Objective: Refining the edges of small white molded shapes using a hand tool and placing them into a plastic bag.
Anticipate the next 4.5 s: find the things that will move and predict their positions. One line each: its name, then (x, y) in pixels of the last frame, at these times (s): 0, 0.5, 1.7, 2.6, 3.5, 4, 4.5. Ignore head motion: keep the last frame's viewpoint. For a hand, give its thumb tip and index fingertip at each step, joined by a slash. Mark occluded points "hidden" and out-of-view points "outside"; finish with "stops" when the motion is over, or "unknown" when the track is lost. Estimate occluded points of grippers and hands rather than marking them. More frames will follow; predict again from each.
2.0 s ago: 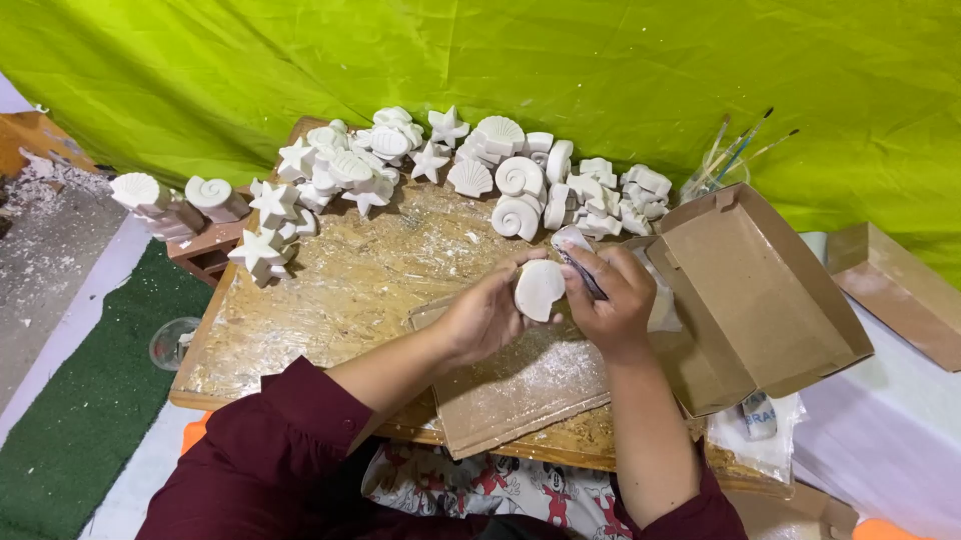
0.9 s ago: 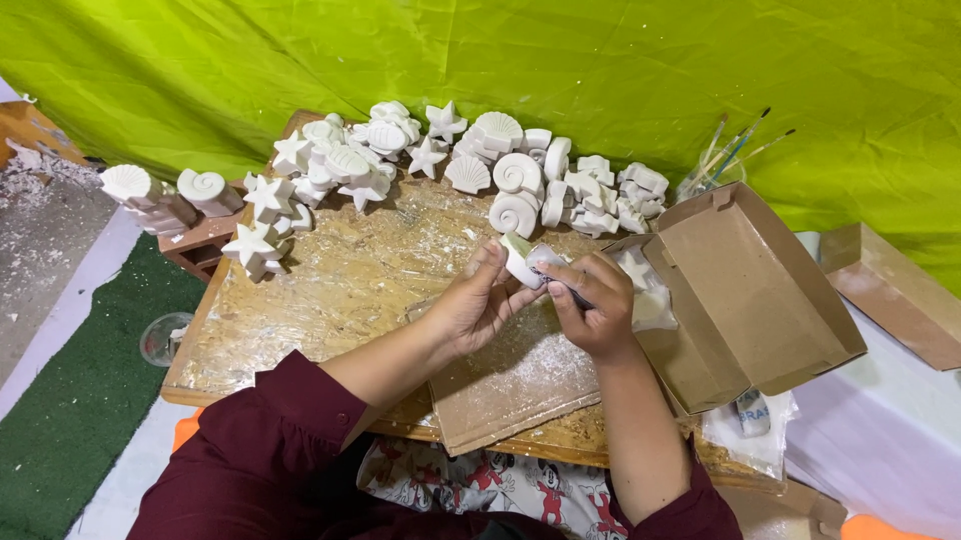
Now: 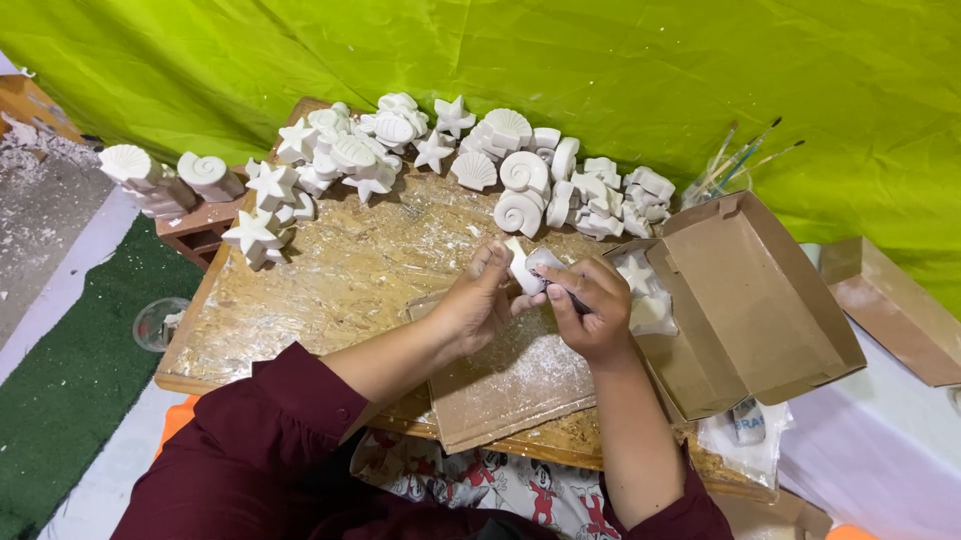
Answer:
left hand: (498, 238)/(515, 245) (526, 270)/(514, 245) (524, 271)/(507, 241) (520, 262)/(509, 242) (503, 243)/(503, 243) (514, 253)/(506, 242) (510, 252)/(501, 240)

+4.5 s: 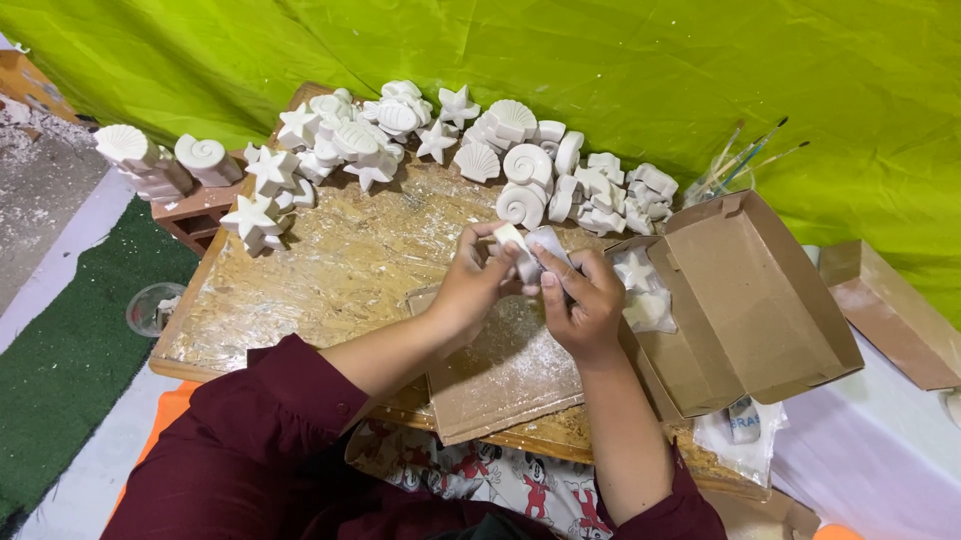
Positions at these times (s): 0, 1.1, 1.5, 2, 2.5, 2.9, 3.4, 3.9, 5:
white spiral shell molded shape: (517, 252) (515, 245) (512, 245) (533, 269) (544, 271) (538, 261) (544, 265) (535, 254) (534, 254)
folded piece of sandpaper: (548, 249) (545, 248) (542, 250) (553, 247) (562, 244) stops
left hand: (513, 243)/(504, 231) (502, 231)/(505, 225) (484, 212)/(512, 227) (531, 266)/(524, 248) (549, 297)/(542, 246) (550, 294)/(518, 230) (534, 293)/(534, 250) (545, 284)/(514, 227) (536, 282)/(514, 231)
right hand: (554, 273)/(538, 249) (556, 271)/(540, 253) (549, 273)/(533, 252) (561, 271)/(549, 253) (570, 267)/(556, 251) stops

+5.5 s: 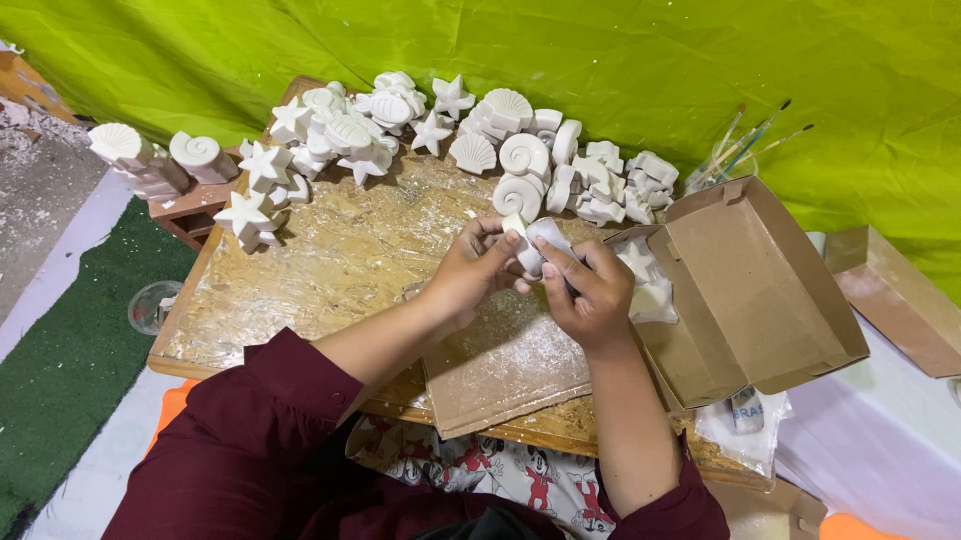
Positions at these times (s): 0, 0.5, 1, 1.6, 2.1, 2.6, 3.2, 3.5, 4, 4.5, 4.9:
white spiral shell molded shape: (521, 245) (509, 225) (512, 231) (543, 277) (538, 272) (528, 249) (549, 262) (545, 257) (559, 282) (545, 263) (525, 237)
folded piece of sandpaper: (548, 241) (547, 246) (530, 314) stops
left hand: (513, 234)/(510, 230) (476, 202)/(506, 219) (489, 212)/(501, 219) (535, 271)/(535, 249) (537, 280)/(530, 238) (510, 239)/(522, 220) (549, 300)/(535, 223) (540, 287)/(526, 207) (554, 318)/(553, 229) (542, 298)/(530, 226) (494, 222)/(519, 204)
right hand: (551, 265)/(539, 243) (556, 272)/(540, 250) (548, 280)/(546, 254) (548, 271)/(567, 217) (610, 237)/(638, 198) (546, 292)/(525, 247) (609, 252)/(573, 224) (576, 329)/(543, 275) (596, 291)/(558, 246) (608, 239)/(602, 236) (561, 291)/(542, 253)

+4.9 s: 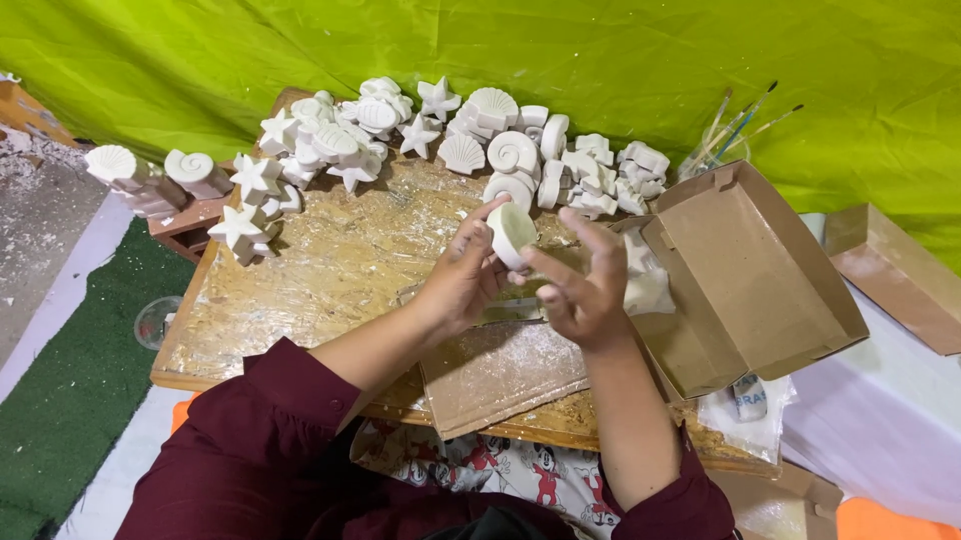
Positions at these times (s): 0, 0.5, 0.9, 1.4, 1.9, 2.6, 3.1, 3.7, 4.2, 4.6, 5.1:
white spiral shell molded shape: (512, 235) (517, 257) (531, 264) (515, 238) (515, 241) (527, 250) (531, 256) (526, 254) (522, 259) (512, 250) (510, 242)
left hand: (478, 222)/(506, 204) (503, 237)/(531, 210) (518, 248)/(537, 219) (484, 237)/(518, 234) (487, 233)/(517, 244) (497, 239)/(531, 222) (501, 246)/(533, 235) (496, 230)/(531, 215) (498, 236)/(530, 213) (478, 230)/(513, 215) (471, 222)/(509, 204)
right hand: (549, 287)/(528, 251) (546, 306)/(514, 256) (576, 261)/(544, 228) (537, 298)/(514, 245) (547, 265)/(540, 206) (549, 255)/(550, 204) (575, 237)/(547, 221) (569, 230)/(533, 220) (567, 248)/(520, 230) (530, 297)/(485, 265) (538, 268)/(511, 222)

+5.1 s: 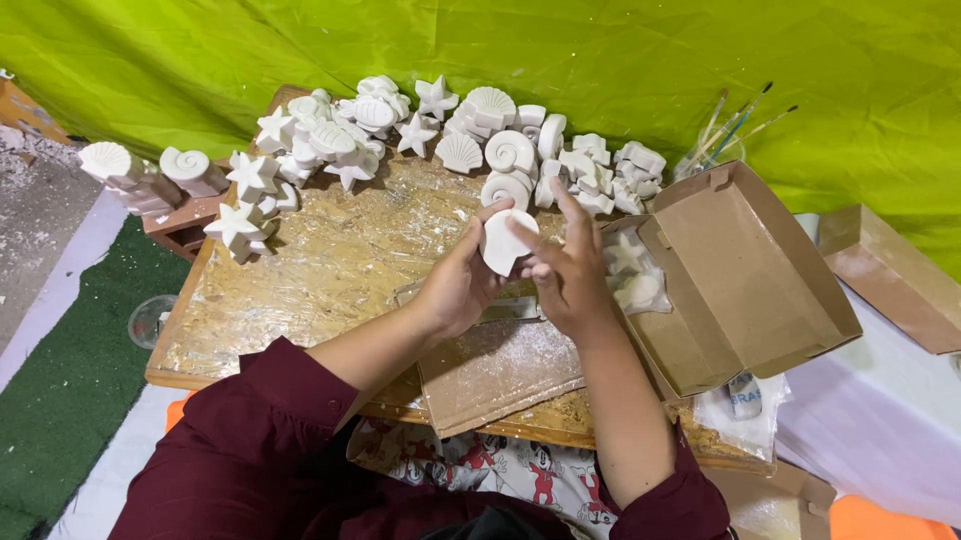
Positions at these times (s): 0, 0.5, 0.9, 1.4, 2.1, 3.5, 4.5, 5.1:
white spiral shell molded shape: (508, 240) (485, 223) (483, 219) (483, 238) (500, 242) (487, 222) (504, 247) (505, 248)
folded piece of sandpaper: (510, 309) (510, 309) (510, 309) (510, 309) (510, 309) (518, 306) (531, 244) (522, 241)
left hand: (469, 219)/(506, 202) (452, 206)/(476, 190) (509, 237)/(484, 184) (436, 203)/(487, 205) (447, 210)/(503, 202) (438, 199)/(482, 182) (461, 212)/(510, 217) (456, 208)/(507, 216)
right hand: (536, 265)/(509, 220) (518, 286)/(548, 302) (484, 318)/(508, 308) (490, 303)/(509, 290) (520, 253)/(503, 209) (499, 326)/(498, 312) (516, 256)/(507, 250) (515, 259)/(504, 252)

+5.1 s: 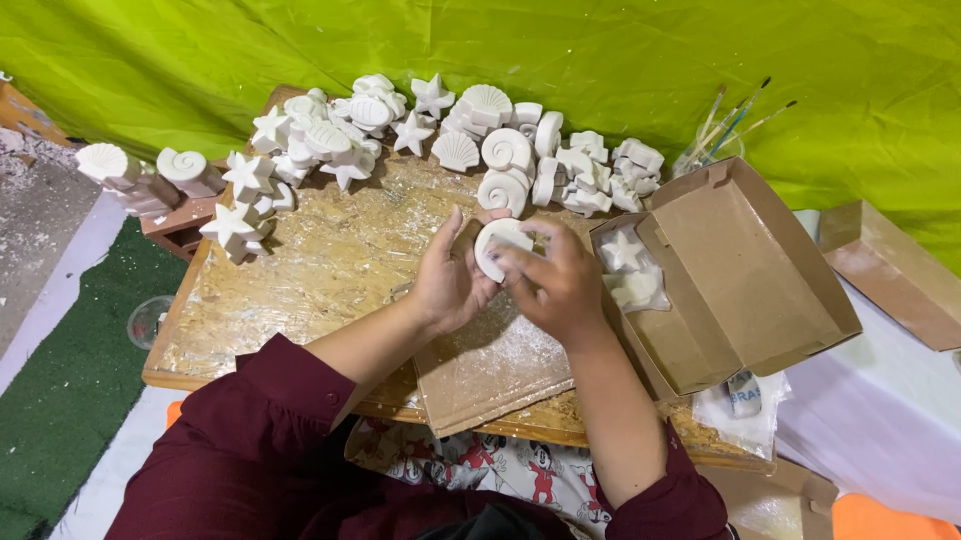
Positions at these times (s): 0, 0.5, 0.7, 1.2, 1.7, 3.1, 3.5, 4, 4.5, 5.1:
folded piece of sandpaper: (514, 240) (500, 261) (539, 240) (507, 257) (501, 259) (519, 243) (502, 247) (523, 242) (534, 234) (538, 232)
left hand: (451, 207)/(503, 215) (453, 212)/(506, 219) (468, 210)/(516, 220) (463, 210)/(514, 220) (452, 206)/(503, 212) (457, 211)/(508, 222) (444, 210)/(494, 212) (441, 209)/(493, 210) (460, 212)/(508, 220) (469, 213)/(519, 229)
right hand: (511, 258)/(500, 251) (494, 274)/(493, 268) (527, 247)/(526, 251) (500, 267)/(501, 264) (492, 270)/(488, 268) (509, 246)/(507, 250) (488, 263)/(491, 259) (510, 251)/(514, 255) (525, 241)/(528, 243) (532, 238)/(535, 243)

